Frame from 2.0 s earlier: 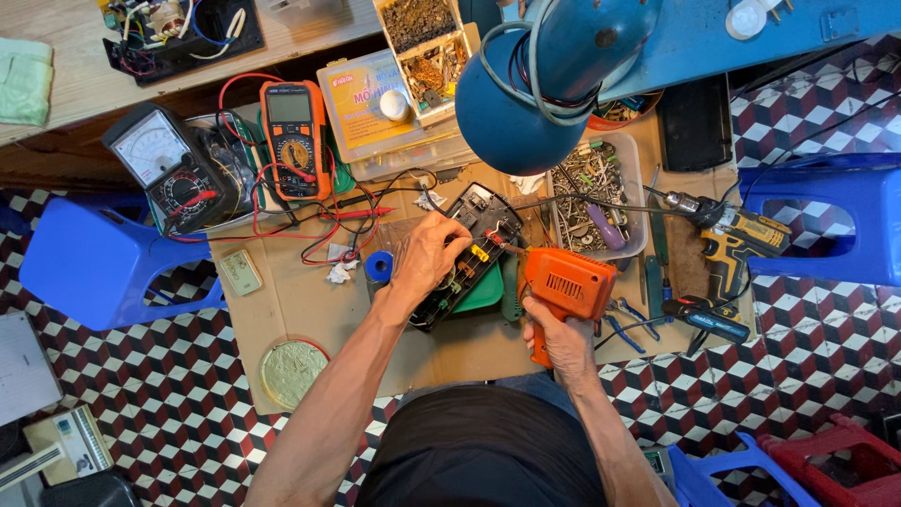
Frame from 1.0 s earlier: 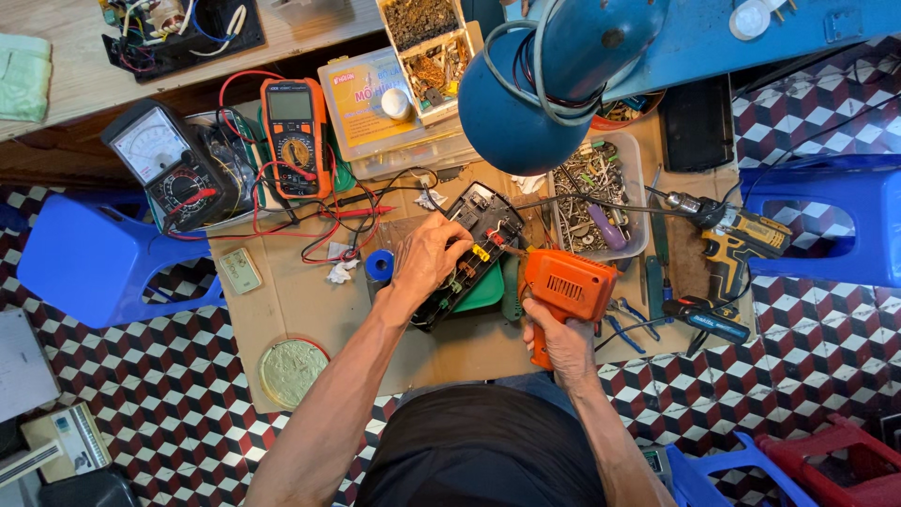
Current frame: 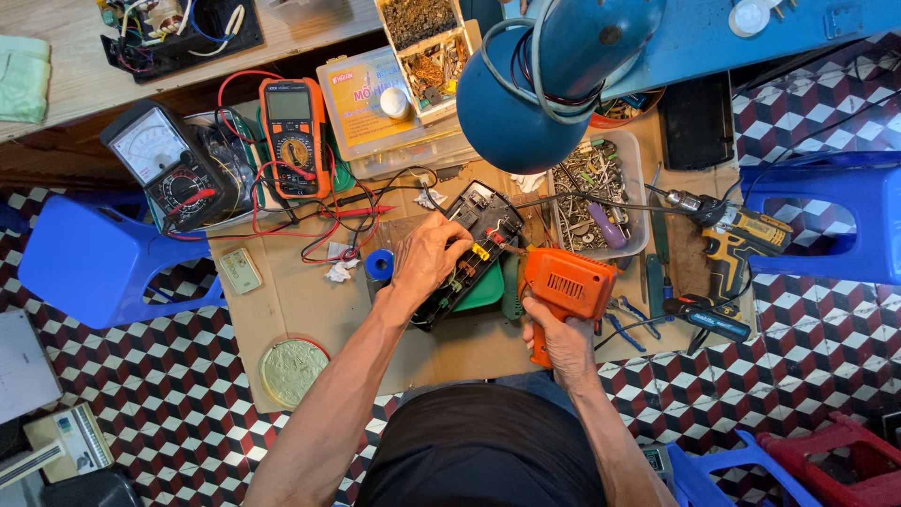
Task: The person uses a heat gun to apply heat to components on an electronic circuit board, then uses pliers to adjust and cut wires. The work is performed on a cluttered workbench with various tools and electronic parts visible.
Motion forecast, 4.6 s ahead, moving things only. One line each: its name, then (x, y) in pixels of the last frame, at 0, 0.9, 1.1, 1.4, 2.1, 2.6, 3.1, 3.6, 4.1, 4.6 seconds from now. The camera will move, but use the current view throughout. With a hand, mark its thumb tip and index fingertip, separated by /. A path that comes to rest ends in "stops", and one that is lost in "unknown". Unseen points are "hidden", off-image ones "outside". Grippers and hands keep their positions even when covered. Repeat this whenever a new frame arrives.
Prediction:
orange soldering gun: (567, 283) (569, 284) (569, 283) (567, 284) (529, 300) (525, 304) (536, 302) (580, 286) (577, 285) (573, 288)
left hand: (468, 244)/(466, 241) (468, 242)/(466, 239) (469, 243)/(466, 239) (469, 243)/(466, 239) (395, 248)/(394, 247) (407, 261)/(408, 259) (421, 252)/(421, 249) (467, 242)/(465, 236) (469, 246)/(469, 240) (469, 247)/(470, 242)
right hand: (528, 302)/(530, 295) (530, 303)/(530, 297) (530, 302)/(530, 297) (528, 302)/(529, 297) (495, 333)/(494, 325) (491, 336)/(490, 330) (501, 330)/(496, 320) (539, 306)/(536, 296) (535, 302)/(530, 297) (531, 302)/(529, 298)

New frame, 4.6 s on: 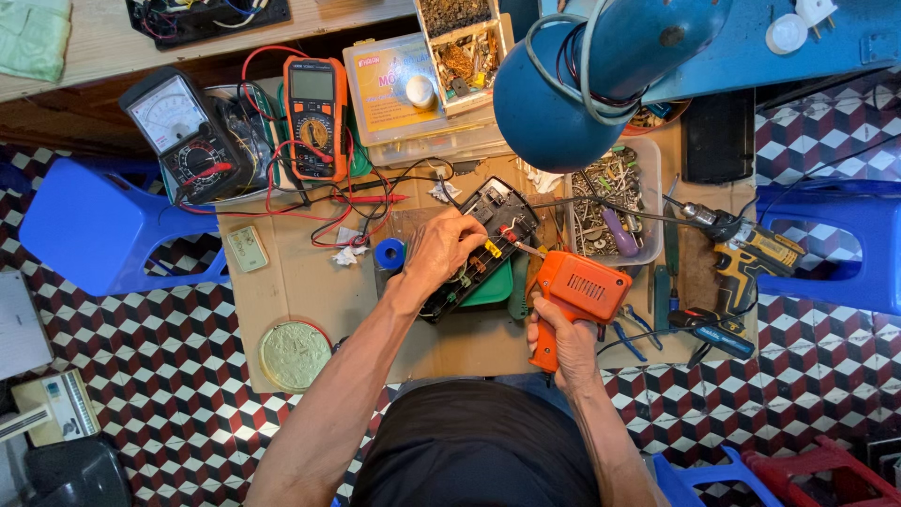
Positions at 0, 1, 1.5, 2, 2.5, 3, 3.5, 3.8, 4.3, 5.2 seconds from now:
orange soldering gun: (581, 287) (582, 286) (582, 286) (584, 285) (583, 287) (582, 286) (581, 286) (581, 286) (594, 289) (612, 312)
left hand: (480, 239)/(480, 235) (486, 237)/(484, 235) (475, 224)/(471, 222) (474, 225)/(471, 224) (474, 226)/(471, 223) (474, 225)/(471, 223) (475, 225)/(471, 223) (475, 226)/(471, 223) (474, 223)/(470, 220) (445, 295)/(458, 244)
right hand: (539, 299)/(536, 295) (539, 300)/(537, 297) (540, 300)/(538, 297) (542, 298)/(540, 296) (541, 299)/(539, 296) (540, 299)/(540, 297) (539, 299)/(539, 296) (539, 299)/(538, 298) (554, 302)/(546, 292) (566, 325)/(562, 310)

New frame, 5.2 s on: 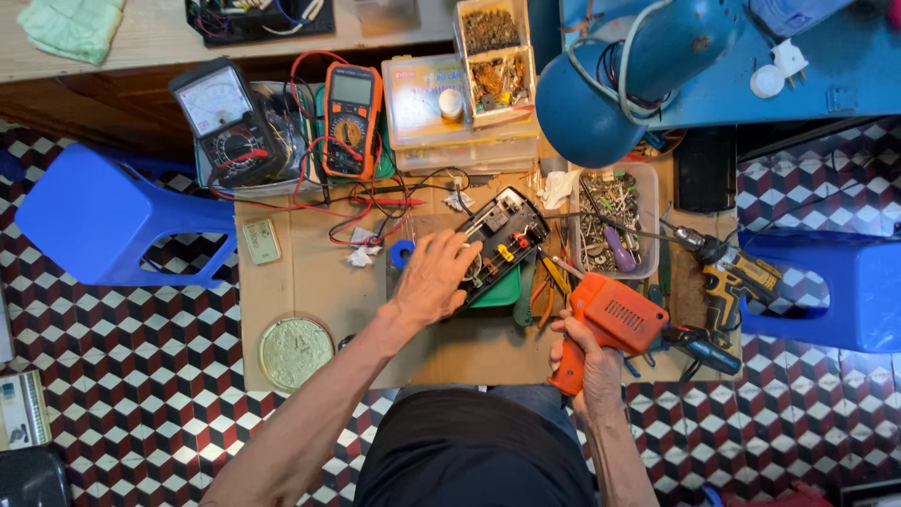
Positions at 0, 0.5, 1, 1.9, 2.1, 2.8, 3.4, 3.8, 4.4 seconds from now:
orange soldering gun: (615, 314) (640, 337) (635, 324) (644, 296) (646, 295) (645, 291) (638, 287) (623, 290) (648, 306)
black circuit unit with coloured terminals: (487, 249) (487, 249) (489, 245) (495, 247) (499, 246) (504, 244) (499, 263) (481, 262) (473, 243)
white solder spool filled with small screws: (466, 265) (435, 153) (434, 125) (434, 125) (434, 125) (434, 125) (434, 125) (434, 125) (438, 114)
left hand: (459, 294)/(477, 245) (442, 170)/(431, 128) (498, 286)/(473, 215) (507, 261)/(481, 212) (509, 258)/(484, 213) (514, 265)/(487, 218) (493, 293)/(496, 235) (475, 310)/(502, 235) (456, 133)/(431, 100)
right hand: (574, 324)/(568, 313) (592, 339)/(588, 334) (592, 329)/(585, 320) (603, 305)/(594, 295) (604, 303)/(595, 293) (600, 299)/(594, 290) (589, 305)/(593, 297) (575, 313)/(581, 301) (589, 317)/(600, 307)

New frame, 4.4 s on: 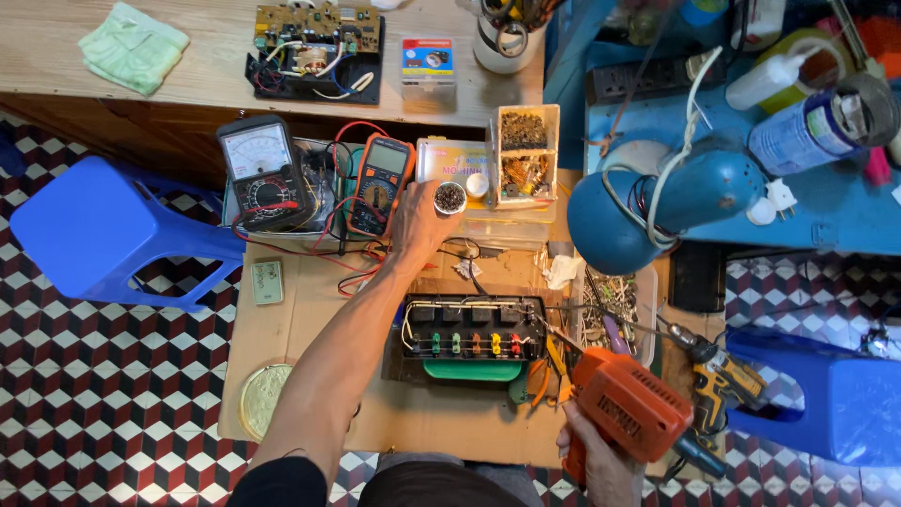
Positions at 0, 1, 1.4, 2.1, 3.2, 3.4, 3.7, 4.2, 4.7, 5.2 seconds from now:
orange soldering gun: (628, 404) (617, 374) (620, 377) (617, 379) (627, 384) (639, 396) (646, 402) (629, 390) (616, 377) (638, 364)
black circuit unit with coloured terminals: (473, 328) (473, 328) (473, 328) (473, 328) (473, 328) (473, 328) (473, 328) (473, 328) (461, 341) (511, 393)
white solder spool filled with small screws: (449, 197) (530, 299) (534, 302) (534, 299) (441, 200) (438, 193) (421, 212) stops
left hand: (461, 214)/(442, 182) (527, 321)/(523, 275) (533, 326)/(530, 279) (539, 326)/(527, 283) (447, 217)/(428, 183) (450, 219)/(422, 178) (468, 361)/(456, 356) (452, 356)/(447, 357) (447, 350)/(452, 347) (473, 387)/(476, 377)
right hand: (572, 408)/(582, 398) (568, 386)/(573, 378) (571, 389)/(573, 378) (566, 389)/(567, 379) (570, 382)/(577, 373) (567, 411)/(567, 388) (589, 406)/(596, 393) (585, 414)/(584, 397) (579, 406)/(576, 397) (594, 385)/(601, 361)

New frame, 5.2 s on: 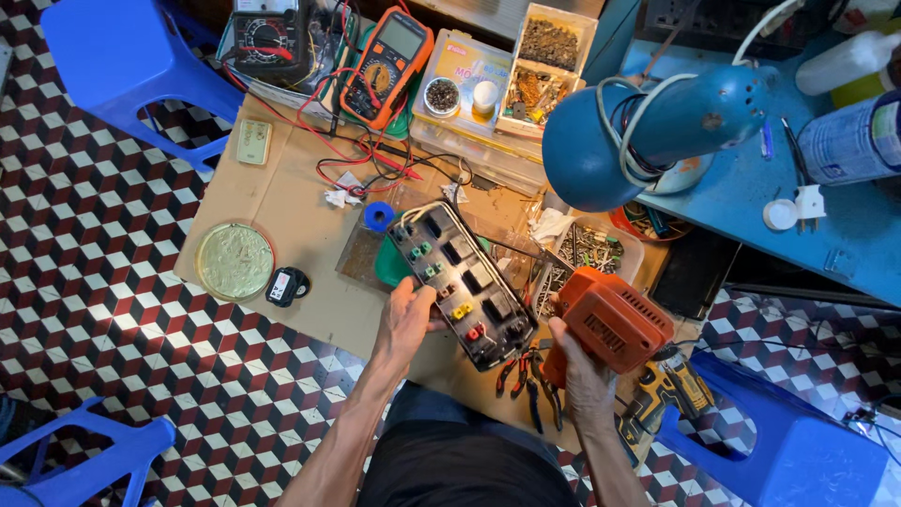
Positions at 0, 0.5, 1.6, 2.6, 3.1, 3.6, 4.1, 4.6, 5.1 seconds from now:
orange soldering gun: (614, 320) (606, 302) (568, 295) (592, 318) (593, 318) (595, 321) (590, 321) (597, 329) (581, 324)
black circuit unit with coloured terminals: (460, 284) (485, 267) (508, 238) (500, 157) (499, 151) (483, 152) (497, 149) (488, 158) (505, 152)
left hand: (431, 287)/(439, 283) (455, 262)/(499, 262) (495, 218)/(506, 255) (485, 239)/(479, 204) (485, 245)/(477, 206) (458, 234)/(462, 208) (476, 244)/(475, 208) (462, 237)/(471, 219) (482, 240)/(478, 206)
right hand: (557, 325)/(576, 307) (550, 307)/(559, 288) (521, 295)/(517, 282) (550, 334)/(546, 330) (551, 332)/(545, 334) (551, 335)/(546, 338) (547, 335)/(541, 334) (547, 343)/(539, 339) (534, 342)/(531, 341)

